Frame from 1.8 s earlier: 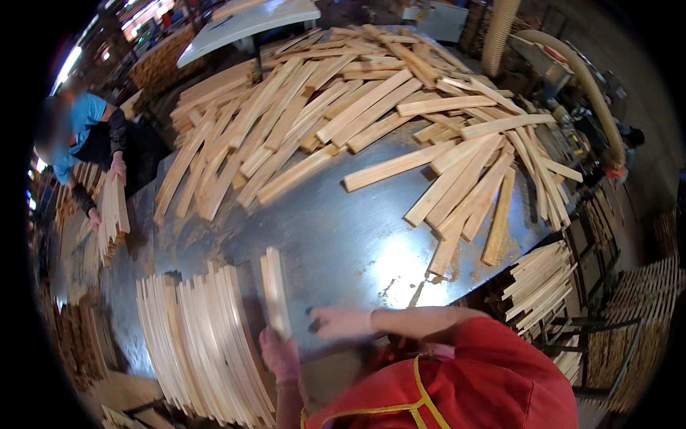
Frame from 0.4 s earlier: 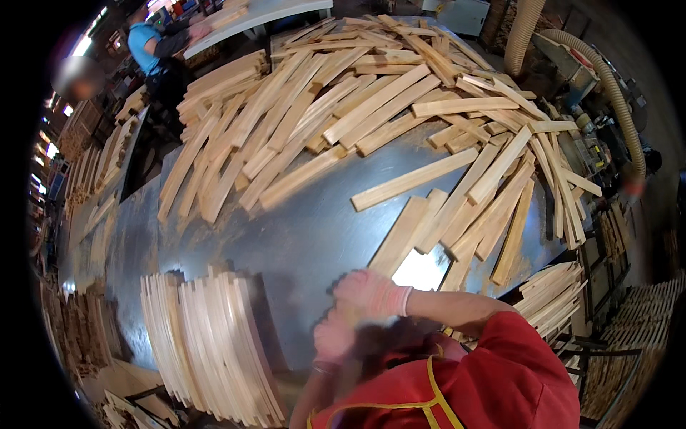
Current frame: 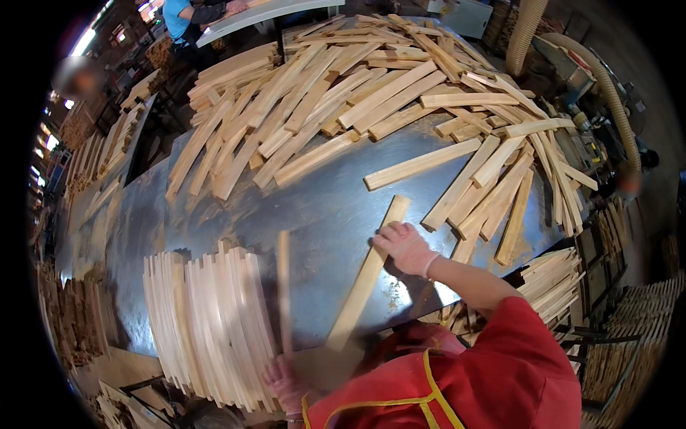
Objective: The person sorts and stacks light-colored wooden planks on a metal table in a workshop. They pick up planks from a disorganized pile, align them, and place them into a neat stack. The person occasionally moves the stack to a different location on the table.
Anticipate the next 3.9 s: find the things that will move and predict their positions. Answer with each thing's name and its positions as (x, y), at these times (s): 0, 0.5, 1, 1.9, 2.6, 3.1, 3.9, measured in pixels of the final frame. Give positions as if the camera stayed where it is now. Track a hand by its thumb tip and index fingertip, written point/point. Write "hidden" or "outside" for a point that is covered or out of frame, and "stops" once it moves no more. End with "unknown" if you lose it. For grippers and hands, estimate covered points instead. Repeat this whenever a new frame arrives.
wooden plank: (285, 300) (263, 309) hidden hidden hidden hidden hidden
wooden plank: (370, 270) (349, 262) (262, 306) hidden hidden hidden hidden
wooden plank: (461, 182) (457, 195) (380, 272) (276, 323) hidden hidden hidden
wooden plank: hidden hidden (470, 160) (380, 222) (229, 282) (334, 190) (334, 190)
wooden plank: hidden (509, 132) (509, 132) (509, 132) (509, 132) (396, 181) (256, 310)
wooden plank: (422, 164) (422, 164) (422, 164) (422, 164) (422, 164) (422, 164) (303, 243)
left hand: (298, 368)/(279, 356) (349, 319)/(330, 296) (288, 352)/(270, 340) (300, 353)/(278, 338) (276, 344)/(258, 328) (338, 314)/(314, 294) (304, 343)/(280, 328)
right hand: (393, 254)/(379, 242) (443, 203)/(438, 196) (386, 264)/(375, 250) (390, 226)/(386, 209) (320, 256)/(321, 248) (390, 253)/(397, 226) (339, 259)/(340, 244)

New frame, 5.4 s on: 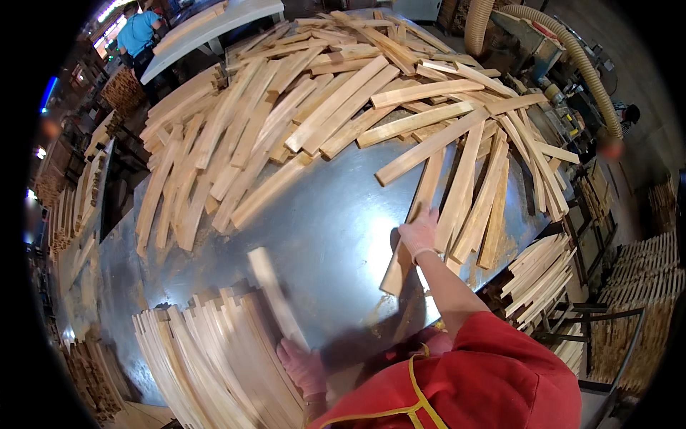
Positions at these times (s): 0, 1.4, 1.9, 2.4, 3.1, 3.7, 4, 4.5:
wooden plank: (415, 220) (509, 260) hidden hidden hidden hidden hidden hidden
wooden plank: (429, 148) (415, 172) (412, 248) (321, 327) (512, 290) (537, 263) hidden hidden
pair of wooden planks: hidden hidden (432, 150) (432, 150) (432, 150) (412, 166) (414, 242) (298, 331)
wooden plank: (480, 198) (480, 198) (480, 198) (480, 198) (480, 198) (480, 198) (474, 201) (370, 290)
left hand: (319, 353)/(290, 339) (369, 227)/(354, 196) (382, 348)/(377, 340) (362, 390)/(353, 377) (356, 315)/(345, 290) (406, 212)/(390, 188) (415, 300)/(411, 287) (340, 374)/(320, 356)
right hand: (400, 225)/(419, 206) (520, 262)/(521, 262) (495, 263)/(490, 265) (437, 259)/(442, 239) (515, 283)/(517, 284) (524, 249)/(531, 244) (484, 196)/(497, 183) (375, 301)/(367, 287)

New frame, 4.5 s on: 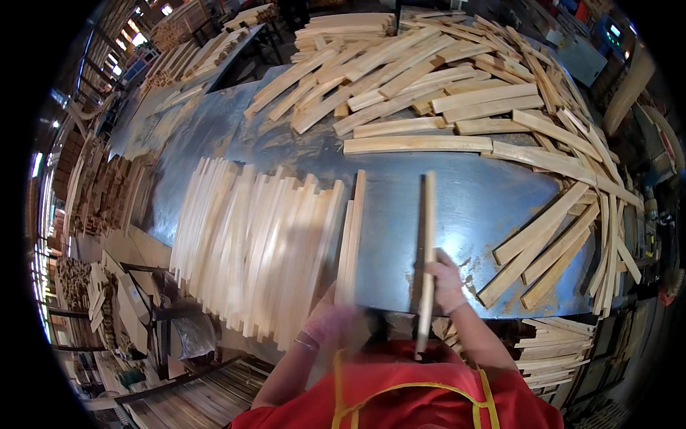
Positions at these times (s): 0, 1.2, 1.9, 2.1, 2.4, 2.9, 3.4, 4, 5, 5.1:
pair of wooden planks: (350, 247) (337, 252) hidden hidden hidden hidden hidden hidden hidden hidden
wooden plank: (428, 257) (315, 153) stops
wooden plank: (541, 223) (455, 255) (355, 233) (355, 231) (353, 234) hidden hidden hidden hidden hidden
wooden plank: (418, 145) (459, 154) (541, 217) (541, 217) (560, 204) (483, 244) (398, 238) hidden hidden hidden
wooden plank: hidden (566, 188) (566, 188) (566, 188) (566, 188) (546, 196) (440, 232) hidden hidden hidden
wooden plank: (525, 255) (525, 255) (525, 255) (525, 255) (525, 255) (525, 255) (525, 255) (530, 256) (416, 252) (401, 250)
wooden plank: hidden hidden (563, 244) (563, 244) (563, 244) (563, 244) (563, 244) (563, 244) (425, 241) (411, 239)
left hand: (355, 306)/(348, 282) (434, 273)/(436, 245) (360, 301)/(353, 288) (362, 310)/(355, 288) (395, 309)/(391, 283) (437, 291)/(440, 260) (378, 293)/(377, 285) (398, 322)/(398, 302) (384, 332)/(389, 316) (382, 333)/(384, 314)
right hand: (429, 266)/(429, 252) (465, 179)/(465, 159) (357, 273)/(365, 268) (419, 253)/(419, 245) (503, 234)/(501, 228) (531, 208)/(526, 192) (414, 228)/(421, 235) (503, 283)/(499, 272) (404, 275)/(406, 265) (396, 276)/(397, 266)

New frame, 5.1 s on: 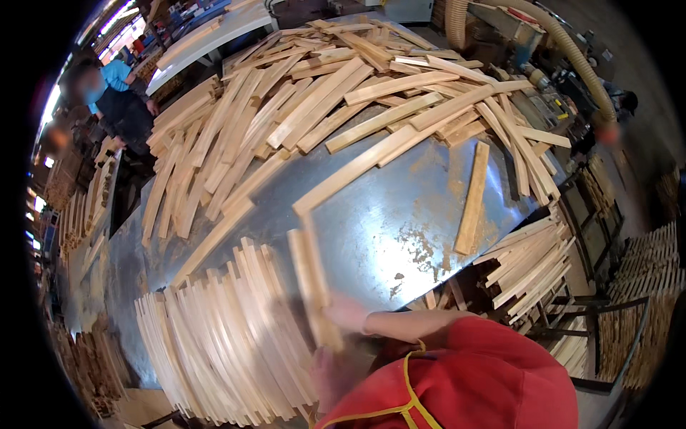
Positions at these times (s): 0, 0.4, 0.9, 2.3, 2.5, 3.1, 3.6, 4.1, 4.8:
wooden plank: (319, 270) (292, 293) hidden hidden hidden hidden hidden hidden hidden
yellowish wooden plank: (473, 198) (469, 196) (388, 241) hidden hidden hidden hidden hidden hidden
bundle of wooden planks: hidden hidden hidden (316, 304) (315, 301) (289, 270) (310, 291) (302, 294) (282, 323)
left hand: (350, 360)/(339, 344) (358, 354)/(340, 334) (379, 282)/(367, 259) (362, 387)/(358, 380) (315, 355)/(306, 351) (280, 290)/(257, 292) (282, 325)/(253, 304) (273, 399)/(275, 399) (321, 418)/(317, 405)
right hand: (327, 308)/(325, 298) (449, 211)/(460, 205) (432, 148)/(431, 127) (318, 258)/(321, 239) (320, 253)/(323, 235) (295, 239)/(298, 221) (345, 272)/(328, 246) (351, 300)/(344, 281) (284, 348)/(280, 338)

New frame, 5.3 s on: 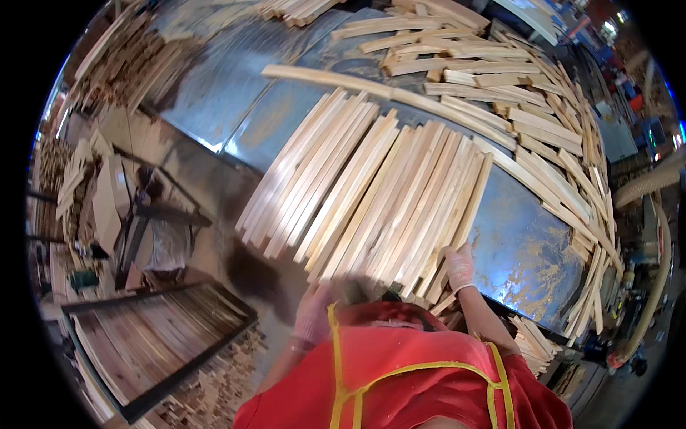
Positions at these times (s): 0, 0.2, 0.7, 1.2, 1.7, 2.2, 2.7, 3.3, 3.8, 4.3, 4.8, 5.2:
row of aligned wooden planks: (359, 193) (374, 187) (391, 186) (354, 172) (243, 111) (221, 95) (227, 107) stops
wooden plank: (327, 78) (327, 78) (327, 78) (327, 78) (327, 78) (327, 78) (327, 78) (230, 15) (327, 81) (296, 86) hidden hidden
bundle of wooden planks: (434, 214) (432, 210) (435, 196) hidden hidden hidden hidden hidden hidden hidden hidden hidden
wooden plank: hidden hidden hidden hidden hidden hidden hidden hidden hidden (501, 136) (422, 153) (337, 152)
wooden plank: hidden hidden hidden hidden hidden hidden hidden hidden hidden (479, 143) (430, 174) (367, 181)
left hand: (331, 288)/(332, 287) (311, 256)/(321, 251) (404, 260)/(384, 223) (316, 215)/(296, 192) (202, 146)/(198, 131) (211, 133)/(203, 116) (217, 70)/(208, 67) (222, 39)/(224, 38) (290, 113)/(295, 103) (240, 152)/(240, 135) (371, 191)/(371, 162) (329, 176)/(330, 178)
right hand: (448, 249)/(460, 236) (449, 250)/(460, 234) (409, 251)/(408, 232) (426, 215)/(437, 208) (276, 139)/(287, 150) (373, 93)/(383, 77) (268, 161)/(277, 161) (262, 124)/(274, 144) (372, 121)/(379, 122) (489, 136)/(501, 128) (381, 179)/(386, 170) (404, 200)/(411, 200)

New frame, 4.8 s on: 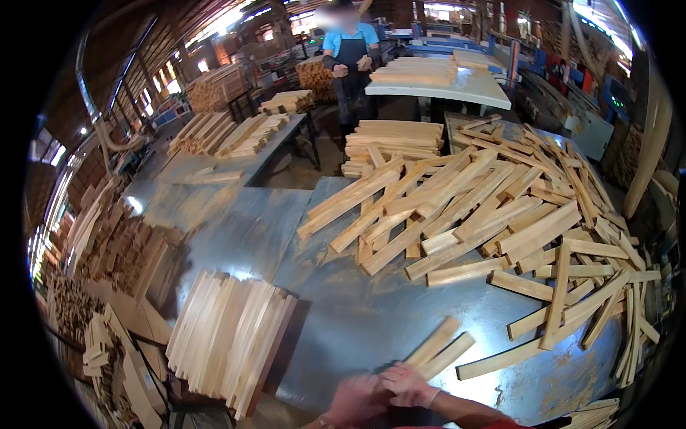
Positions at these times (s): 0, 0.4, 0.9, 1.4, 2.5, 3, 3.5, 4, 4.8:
row of aligned wooden planks: (228, 338) (228, 338) (228, 338) (228, 338) (228, 338) (220, 353) (210, 349) (237, 342) (250, 344)
wooden plank: (420, 354) (341, 375) (265, 362) hidden hidden hidden hidden hidden hidden
wooden plank: (434, 365) (377, 393) (334, 384) (280, 365) hidden hidden hidden hidden hidden
wooden plank: hidden hidden hidden (513, 341) (472, 325) (314, 362) (302, 364) (283, 363) hidden
wooden plank: hidden hidden hidden hidden (463, 316) (463, 316) (463, 316) (463, 316) (398, 352)
wooden plank: hidden hidden hidden hidden hidden hidden (521, 318) (521, 318) (497, 327)
left hand: (383, 404)/(374, 380) (341, 399)/(344, 396) (297, 391)/(291, 370) (283, 386)/(275, 369) (272, 386)/(265, 373) (252, 409)/(261, 412) (231, 365)/(248, 364) (217, 372)/(210, 353) (381, 395)/(371, 369)
right hand: (389, 394)/(391, 383) (417, 394)/(425, 387) (346, 400)/(349, 387) (494, 353)/(486, 339) (479, 338)/(474, 313) (308, 347)/(321, 348) (292, 372)/(309, 361) (280, 371)/(296, 360) (492, 324)/(518, 315)

